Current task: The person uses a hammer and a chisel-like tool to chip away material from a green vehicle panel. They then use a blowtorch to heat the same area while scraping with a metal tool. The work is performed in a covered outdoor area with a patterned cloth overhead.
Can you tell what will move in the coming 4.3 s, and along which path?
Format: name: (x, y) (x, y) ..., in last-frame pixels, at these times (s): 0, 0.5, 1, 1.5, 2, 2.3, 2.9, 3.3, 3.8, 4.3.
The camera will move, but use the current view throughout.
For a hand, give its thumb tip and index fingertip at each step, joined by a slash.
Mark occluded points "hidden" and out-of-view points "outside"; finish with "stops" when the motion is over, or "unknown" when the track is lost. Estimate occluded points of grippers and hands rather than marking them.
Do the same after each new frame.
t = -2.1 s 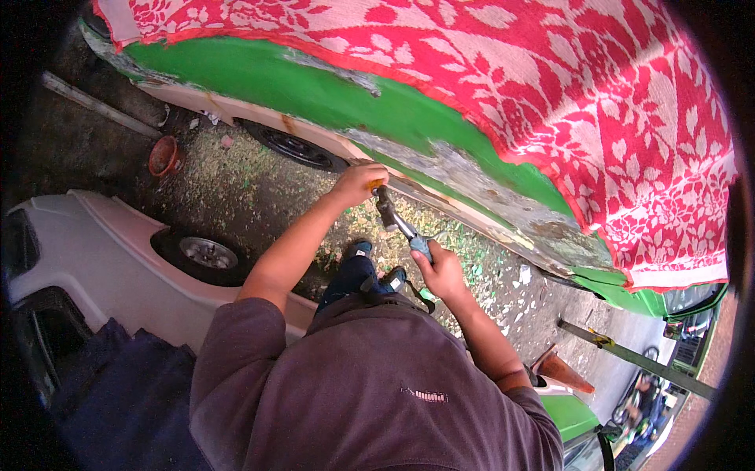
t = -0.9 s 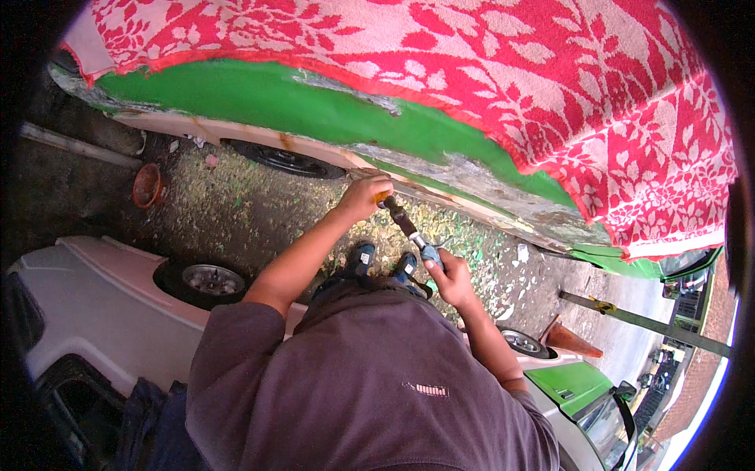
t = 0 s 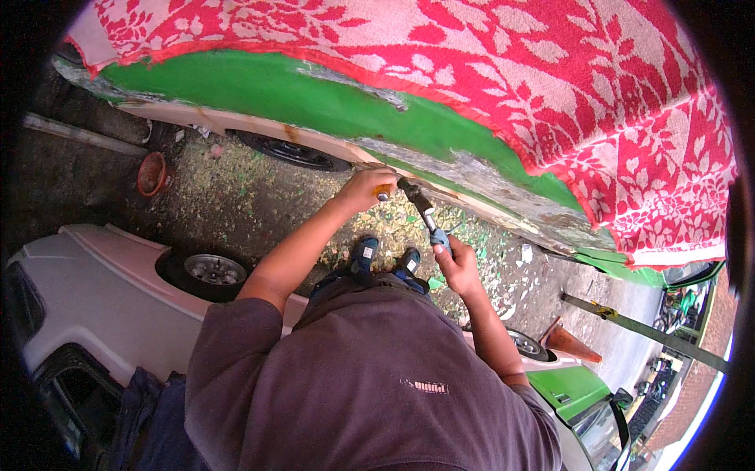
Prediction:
hammer with blue grip: (431, 224) (427, 220) (431, 219) (437, 224) (494, 269) (526, 288) (548, 293) (549, 291) (546, 292) (536, 298)
yellow-handled chisel tool: (382, 188) (374, 181) (371, 182) (380, 191) (433, 210) (473, 232) (509, 245) (505, 252) (506, 257) (512, 255)
left hand: (382, 191)/(387, 184) (374, 184)/(378, 179) (370, 184)/(374, 178) (384, 189)/(389, 185) (437, 214)/(443, 212) (478, 234)/(482, 234) (506, 247)/(516, 246) (501, 252)/(513, 252) (505, 258)/(509, 258) (511, 254)/(517, 253)
right hand: (433, 247)/(442, 256) (432, 244)/(440, 252) (434, 243)/(440, 251) (439, 250)/(446, 260) (487, 290)/(483, 300) (520, 306)/(514, 312) (547, 310)/(541, 317) (549, 309)/(544, 313) (545, 310)/(541, 316) (538, 314)/(537, 317)

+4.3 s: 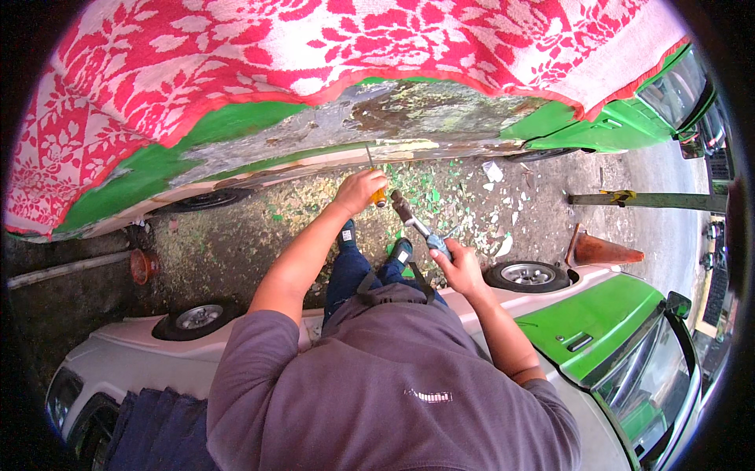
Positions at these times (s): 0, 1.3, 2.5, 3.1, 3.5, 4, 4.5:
hammer with blue grip: (423, 231) (402, 222) (406, 230) (392, 213) (404, 226) (436, 233) (437, 230)
yellow-handled chisel tool: (377, 192) (369, 180) (355, 186) (365, 175) (358, 179) (385, 177) (384, 184)
left hand: (377, 191)/(383, 186) (364, 181)/(372, 178) (353, 187)/(357, 182) (359, 179)/(362, 175) (354, 185)/(361, 177) (380, 181)/(388, 176) (384, 183)/(392, 179)
right hand: (431, 253)/(444, 256) (412, 243)/(428, 246) (413, 251)/(429, 254) (404, 239)/(417, 241) (412, 248)/(426, 253) (440, 251)/(450, 260) (440, 251)/(450, 257)

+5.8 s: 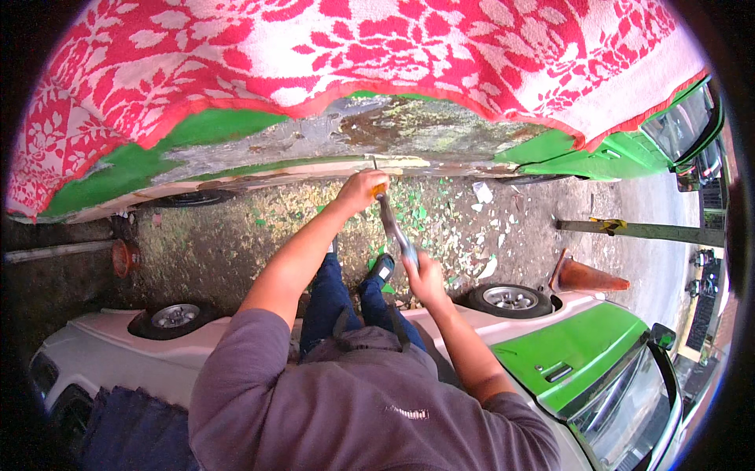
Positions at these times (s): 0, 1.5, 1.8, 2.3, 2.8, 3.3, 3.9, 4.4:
hammer with blue grip: (401, 238) (406, 248) (429, 234) (444, 234) (433, 228) (442, 238) (404, 241) (395, 231)
yellow-handled chisel tool: (379, 188) (377, 195) (399, 186) (410, 191) (406, 190) (387, 197) (369, 201) (381, 192)
left hand: (377, 195)/(383, 190) (373, 201)/(379, 193) (395, 189)/(399, 183) (401, 193)/(407, 189) (395, 194)/(403, 191) (384, 200)/(389, 192) (378, 204)/(374, 199) (385, 198)/(380, 193)
right hand: (401, 258)/(412, 263) (407, 268)/(415, 276) (425, 255)/(424, 268) (441, 257)/(438, 270) (434, 248)/(427, 261) (439, 257)/(436, 269) (409, 262)/(418, 270) (401, 251)/(413, 258)

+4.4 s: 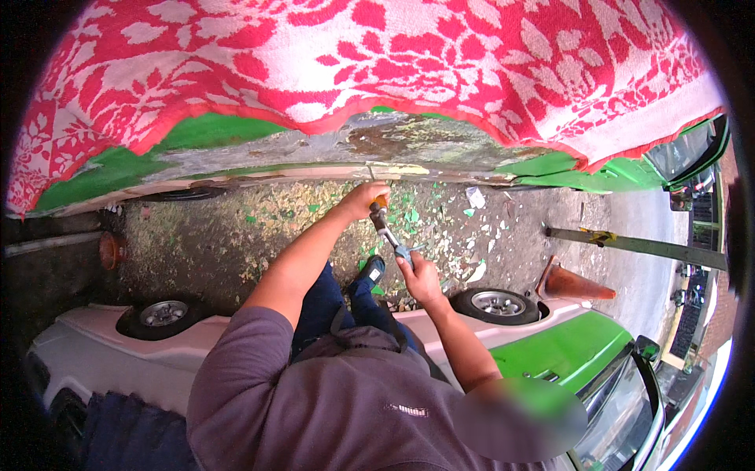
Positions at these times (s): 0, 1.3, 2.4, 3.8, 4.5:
hammer with blue grip: (393, 240) (404, 254) (422, 255) (429, 248) (430, 251)
yellow-handled chisel tool: (379, 199) (362, 205) (394, 194) (401, 199) (404, 196)
left hand: (383, 205)/(378, 201) (372, 203)/(374, 197) (401, 199)/(406, 191) stops
right hand: (399, 261)/(410, 268) (407, 272)/(416, 279) (423, 271)/(433, 276) stops

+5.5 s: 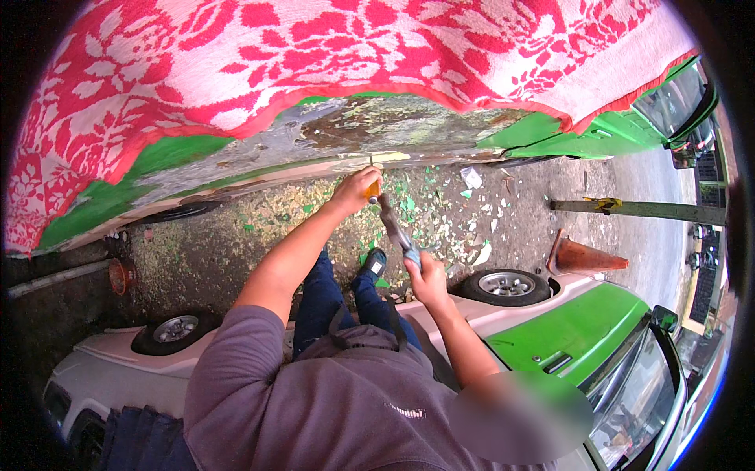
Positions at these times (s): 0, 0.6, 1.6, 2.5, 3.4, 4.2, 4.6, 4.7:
hammer with blue grip: (402, 238) (407, 238) (415, 230) (458, 221) (469, 217) (429, 233) stops
yellow-handled chisel tool: (372, 188) (372, 196) (358, 192) (364, 210) (405, 189) (401, 195) (407, 196) (410, 197)
left hand: (375, 191)/(378, 183) (372, 196)/(377, 188) (369, 193)/(366, 184) (364, 215)/(373, 207) (410, 192)/(407, 181) (400, 189)/(405, 188) (402, 190)/(407, 189) (405, 191)/(411, 190)
right hand: (405, 257)/(416, 263) (410, 258)/(421, 268) (414, 255)/(423, 266) (450, 246)/(445, 262) (469, 237)/(465, 250) (430, 251)/(428, 261) (428, 258)/(427, 268) (428, 259)/(427, 269)

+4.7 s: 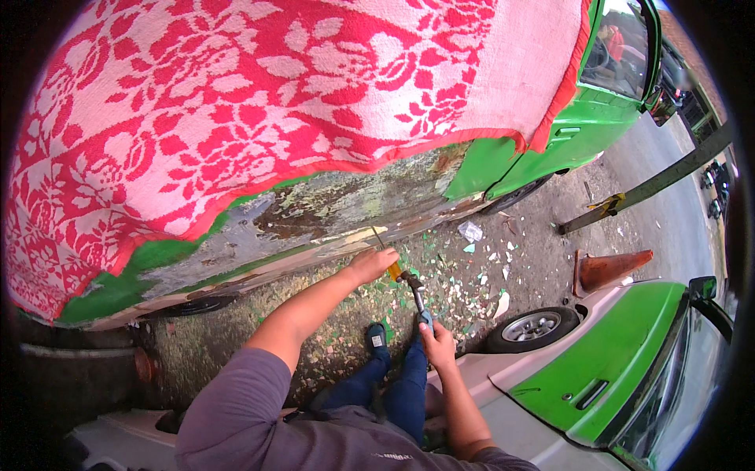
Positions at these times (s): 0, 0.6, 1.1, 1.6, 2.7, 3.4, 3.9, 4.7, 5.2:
hammer with blue grip: (420, 304) (447, 306) (443, 301) (445, 296) (452, 288) (437, 276) (448, 279) (428, 288) (452, 279)
yellow-handled chisel tool: (393, 267) (391, 264) (404, 256) (408, 251) (405, 255) (407, 239) (402, 256) (403, 246) (407, 243)
left hand: (386, 263)/(393, 261) (386, 260)/(392, 258) (393, 254)/(401, 250) (396, 248)/(404, 246) (396, 253)/(404, 249) (398, 241)/(404, 236) (393, 253)/(399, 249) (394, 247)/(400, 240) (396, 245)/(401, 239)
right hand: (421, 325)/(424, 335) (434, 323)/(431, 332) (442, 317)/(429, 330) (439, 310)/(429, 322) (453, 304)/(443, 320) (443, 292)/(434, 307) (447, 295)/(439, 310) (431, 305)/(428, 320) (443, 293)/(438, 311)

